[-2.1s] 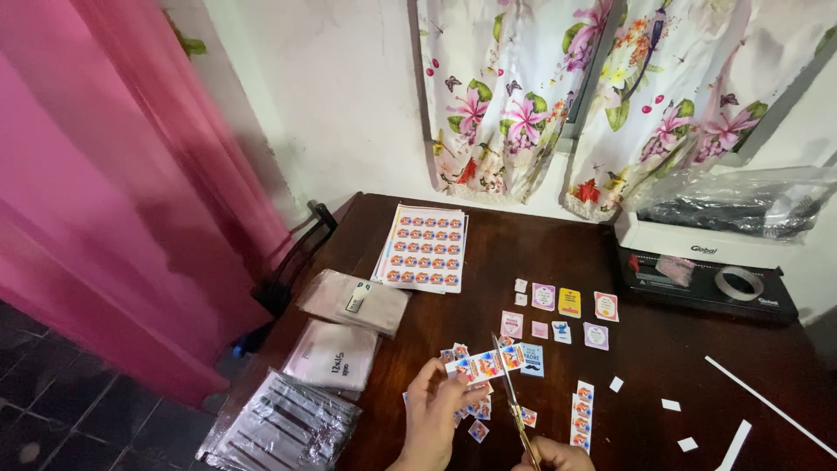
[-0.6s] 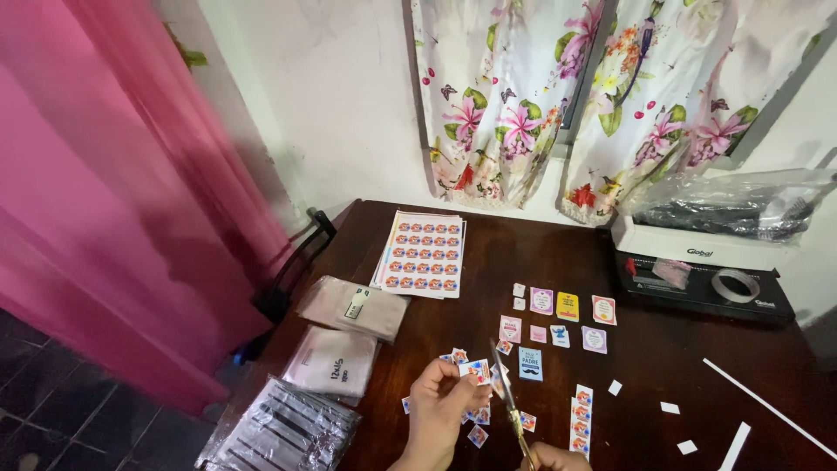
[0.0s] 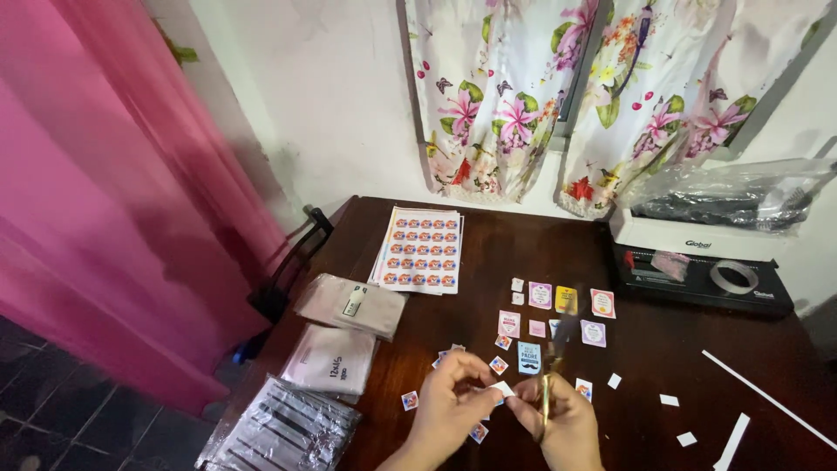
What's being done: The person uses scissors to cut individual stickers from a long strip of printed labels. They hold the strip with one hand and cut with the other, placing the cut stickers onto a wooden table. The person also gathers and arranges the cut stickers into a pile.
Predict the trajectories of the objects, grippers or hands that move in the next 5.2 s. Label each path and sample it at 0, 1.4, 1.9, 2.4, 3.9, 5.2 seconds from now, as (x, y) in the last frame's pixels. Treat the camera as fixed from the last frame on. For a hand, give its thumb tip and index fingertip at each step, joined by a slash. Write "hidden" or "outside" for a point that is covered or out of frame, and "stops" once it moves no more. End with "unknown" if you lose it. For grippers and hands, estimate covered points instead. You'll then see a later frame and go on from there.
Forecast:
gold-handled scissors: (549, 366) hidden outside outside (732, 416) outside
short sticker strip piece: (502, 390) (582, 386) (631, 401) (527, 418) stops
long sticker strip: (583, 391) (583, 391) (583, 391) (583, 391) (642, 402) (690, 375)
long sticker strip: hidden hidden hidden (560, 456) outside outside
left hand: (497, 392)/(487, 375) (576, 385)/(571, 390) (621, 399)/(616, 401) outside/(503, 458) outside (674, 403)/(673, 392)

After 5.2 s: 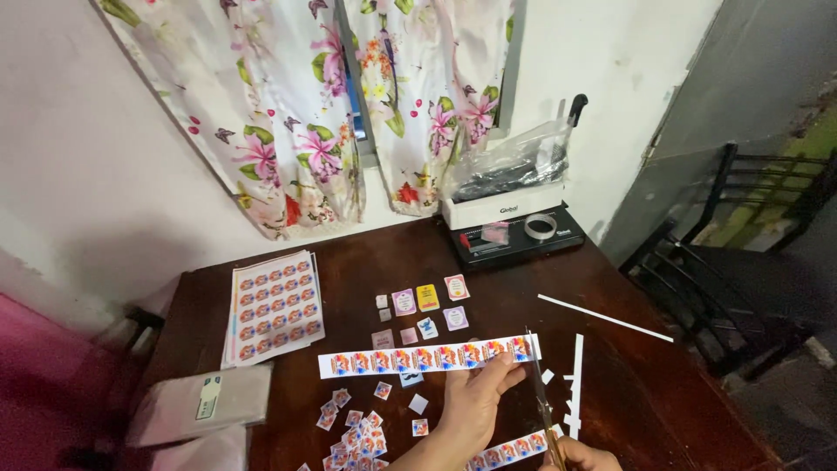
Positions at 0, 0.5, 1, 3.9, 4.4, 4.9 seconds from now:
gold-handled scissors: (543, 406) (493, 411) (447, 416) hidden hidden (410, 443)
long sticker strip: (429, 357) (424, 351) (294, 438) outside outside outside
left hand: (505, 355)/(504, 344) (483, 348)/(488, 340) (368, 399)/(369, 388) (341, 429)/(350, 422) (313, 442)/(321, 429) (329, 434)/(334, 422)

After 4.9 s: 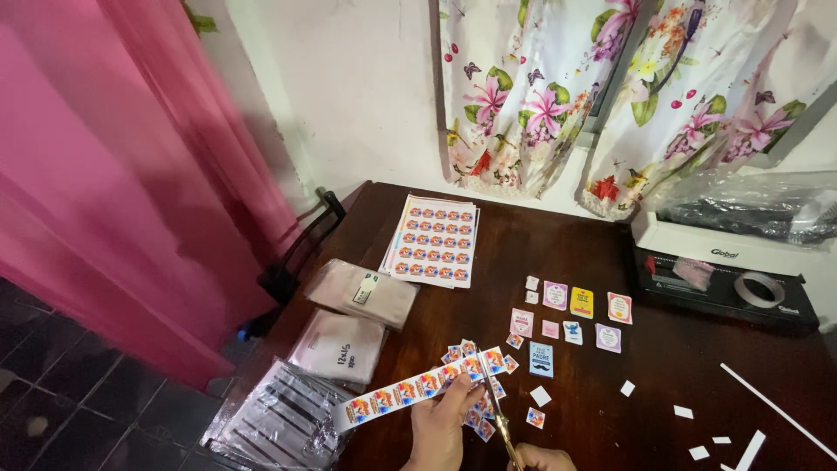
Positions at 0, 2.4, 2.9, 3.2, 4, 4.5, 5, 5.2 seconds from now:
long sticker strip: (418, 387) (435, 375) (450, 375) (451, 376) (448, 374) (450, 375) (462, 375) (465, 377)
left hand: (462, 376)/(467, 368) (447, 372)/(451, 372) (465, 372)/(471, 365) (467, 370)/(467, 362) (446, 372)/(448, 369) (452, 369)/(457, 369) (462, 374)/(463, 366) (464, 373)/(467, 365)
right hand: (511, 466)/(517, 470) (507, 463)/(517, 461) (503, 465)/(508, 456) (504, 464)/(509, 458) (507, 461)/(511, 455) (509, 463)/(506, 450) (503, 465)/(508, 452) (504, 466)/(511, 456)

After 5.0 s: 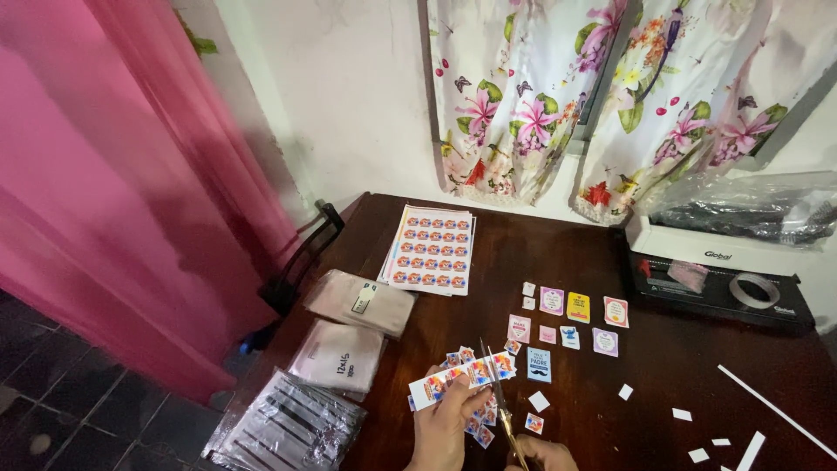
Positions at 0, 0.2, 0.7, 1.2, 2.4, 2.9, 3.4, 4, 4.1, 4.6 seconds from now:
long sticker strip: (462, 377) (464, 379) (464, 379) (458, 375) (470, 382) (483, 381) stops
left hand: (461, 375)/(463, 368) (463, 374)/(466, 367) (464, 375)/(468, 368) (438, 377)/(441, 381) (448, 379)/(450, 387) (461, 379)/(460, 389) stops
right hand: (506, 469)/(511, 456) (506, 469)/(514, 459) (506, 468)/(517, 464) (511, 461)/(520, 459) (519, 465)/(533, 465) (514, 464)/(514, 459) (516, 468)/(517, 465) (514, 468)/(528, 467) (515, 467)/(528, 466) (519, 467)/(521, 467)

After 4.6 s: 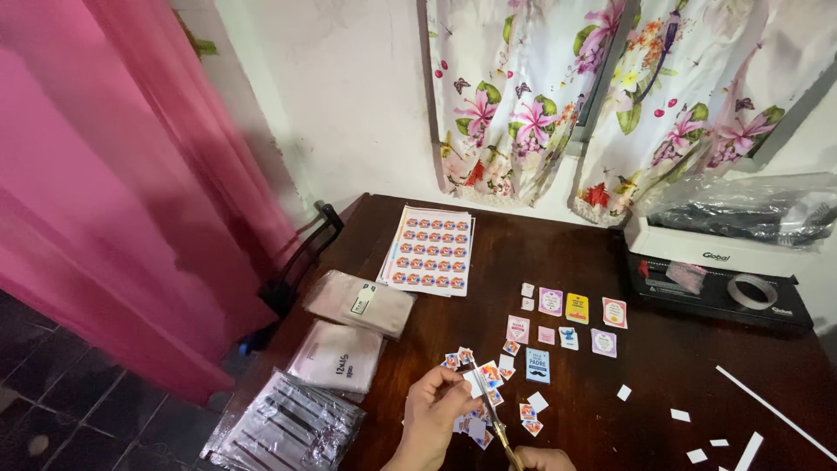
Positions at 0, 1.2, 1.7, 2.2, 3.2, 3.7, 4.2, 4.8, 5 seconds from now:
gold-handled scissors: (498, 427) (513, 428) (642, 430) (766, 461) outside (765, 409) outside outside outside
long sticker strip: hidden outside outside outside outside (657, 437) (686, 395) (679, 429) (670, 431)
left hand: (466, 382)/(468, 387) (435, 362)/(493, 364) (613, 422)/(636, 468) (531, 400)/(519, 399) outside/(532, 469) (553, 435)/(546, 417) (470, 342)/(500, 333) (753, 443)/(740, 426) (758, 450)/(721, 415)
right hand: (519, 466)/(521, 466) outside (629, 470)/(647, 458) outside outside (712, 433)/(726, 435) (802, 421)/(824, 429) outside outside

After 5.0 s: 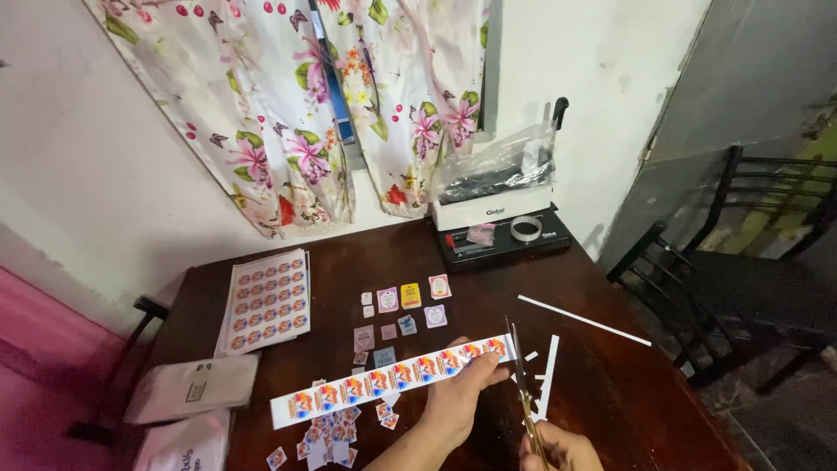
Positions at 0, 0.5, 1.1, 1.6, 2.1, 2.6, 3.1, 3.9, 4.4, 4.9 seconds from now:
gold-handled scissors: (524, 395) (530, 400) (542, 406) (503, 415) (400, 427) (389, 429) (372, 401) (351, 425) (358, 424) (377, 414)
long sticker strip: (392, 378) (404, 381) (418, 371) (360, 391) outside outside outside outside outside outside
left hand: (490, 354)/(478, 338) (501, 356)/(502, 354) (495, 358)/(496, 360) (427, 362)/(427, 370) (299, 419)/(312, 406) (284, 416)/(290, 403) (287, 423)/(294, 418) (261, 427)/(264, 428) (263, 426)/(269, 424) (265, 432)/(275, 426)
right hand: (523, 456)/(532, 461) (531, 462)/(542, 468) (539, 464)/(549, 465) (513, 457)/(509, 440) outside/(427, 469) outside/(418, 467) (372, 462)/(376, 448) outside (377, 469)/(389, 467) (396, 463)/(402, 455)

